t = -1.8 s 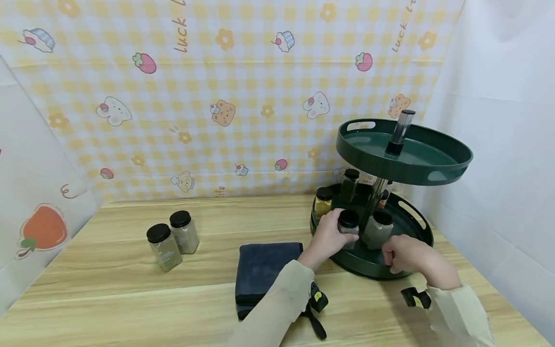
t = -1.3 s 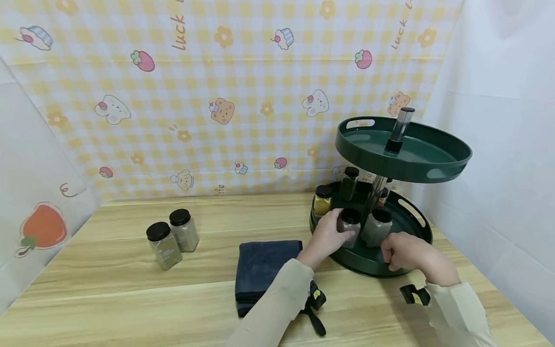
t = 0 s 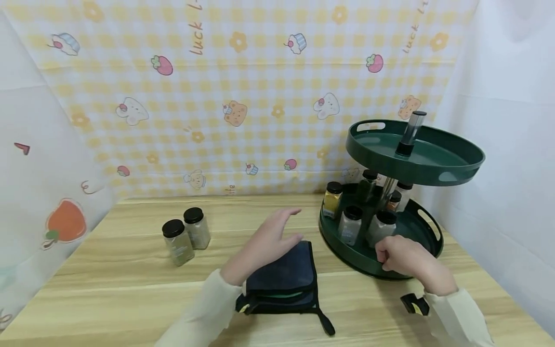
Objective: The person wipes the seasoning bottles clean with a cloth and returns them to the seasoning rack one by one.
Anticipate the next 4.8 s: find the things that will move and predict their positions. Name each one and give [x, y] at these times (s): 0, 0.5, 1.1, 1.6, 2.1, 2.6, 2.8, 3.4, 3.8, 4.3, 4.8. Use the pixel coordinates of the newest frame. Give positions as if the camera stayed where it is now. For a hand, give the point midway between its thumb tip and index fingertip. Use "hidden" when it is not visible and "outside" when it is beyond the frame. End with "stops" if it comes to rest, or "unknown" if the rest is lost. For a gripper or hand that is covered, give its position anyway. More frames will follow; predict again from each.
dark blue-gray cleaning cloth: [284, 280] [284, 280] [284, 280] [271, 274] [267, 273] [269, 266] [267, 263] [268, 243] [282, 238] [296, 240] [292, 241]
black-lidded jar of olive-tan seasoning: [178, 243] [178, 243] [178, 243] [178, 243] [178, 243] [178, 243] [178, 243] [177, 243] [177, 242] [177, 241] [166, 222]
left hand: [301, 222] [256, 237] [242, 233] [212, 221] [183, 218] [183, 218] unknown
right hand: [383, 269] [363, 262] [295, 242] [268, 281] [271, 289] [281, 273] [280, 267] [285, 238] [295, 223] [305, 216] [299, 217]

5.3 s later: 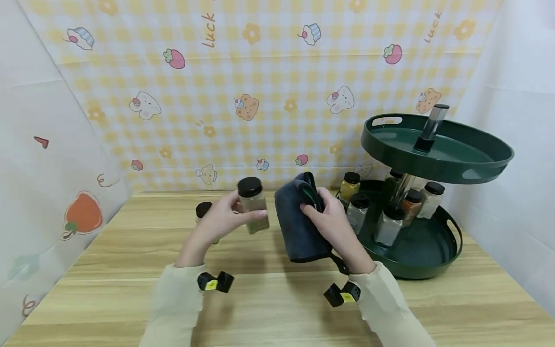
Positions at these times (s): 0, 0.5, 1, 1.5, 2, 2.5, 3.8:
dark blue-gray cleaning cloth: [301, 222] [307, 221] [292, 233] [295, 237] [297, 235] [297, 230] [303, 232]
black-lidded jar of olive-tan seasoning: [253, 205] [273, 224] [266, 216] stops
left hand: [257, 208] [271, 236] [260, 220] [267, 216] [268, 217] [270, 215] [272, 215]
right hand: [300, 200] [304, 203] [289, 215] [291, 217] [294, 213] [298, 208] [299, 208]

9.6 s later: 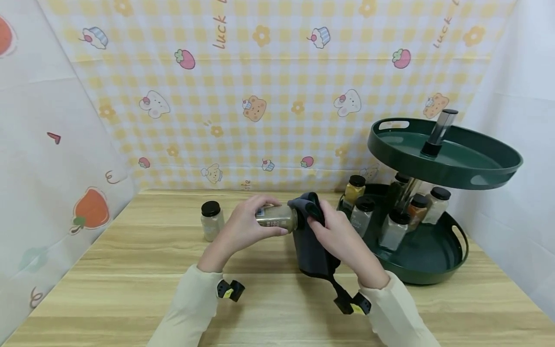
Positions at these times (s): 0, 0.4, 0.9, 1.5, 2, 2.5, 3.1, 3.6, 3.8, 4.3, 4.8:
dark blue-gray cleaning cloth: [310, 237] [314, 237] [311, 237] [311, 237] [310, 232] [305, 218] [292, 251] [298, 230] [293, 241] [303, 242] [301, 243]
left hand: [281, 219] [282, 219] [281, 219] [278, 218] [279, 212] [283, 220] [277, 206] [276, 212] [279, 210] [284, 216] [281, 212]
right hand: [307, 214] [308, 214] [307, 215] [306, 212] [309, 208] [307, 206] [287, 224] [299, 209] [295, 217] stops

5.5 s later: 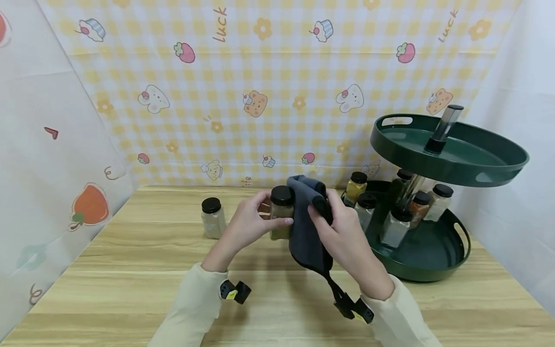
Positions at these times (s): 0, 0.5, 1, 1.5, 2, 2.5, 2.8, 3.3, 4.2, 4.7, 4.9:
dark blue-gray cleaning cloth: [308, 226] [308, 247] [308, 228] [305, 238] [310, 224] [308, 237] [311, 224] [309, 246] [309, 242] [308, 231] [309, 226]
right hand: [308, 207] [300, 220] [308, 206] [301, 210] [309, 203] [302, 208] [311, 204] [300, 217] [301, 215] [305, 207] [308, 203]

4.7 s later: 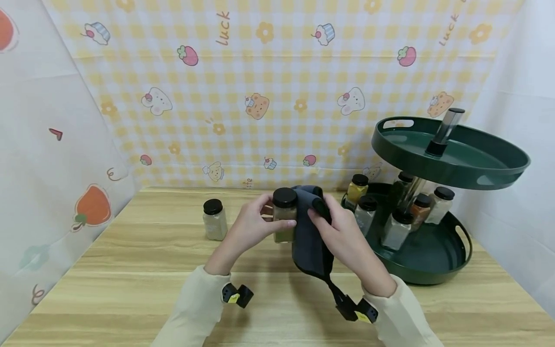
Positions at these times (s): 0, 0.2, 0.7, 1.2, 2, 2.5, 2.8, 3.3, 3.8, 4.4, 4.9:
dark blue-gray cleaning cloth: [310, 232] [310, 228] [308, 231] [311, 225] [305, 236] [308, 233] [305, 246] [315, 225] [302, 248] [308, 224] [307, 239]
black-lidded jar of olive-tan seasoning: [284, 215] [283, 210] stops
left hand: [287, 211] [285, 202] stops
right hand: [307, 209] [310, 205] [311, 204] [313, 201] [304, 208] [306, 209] [300, 217] [316, 200] [297, 219] [311, 203] [304, 209]

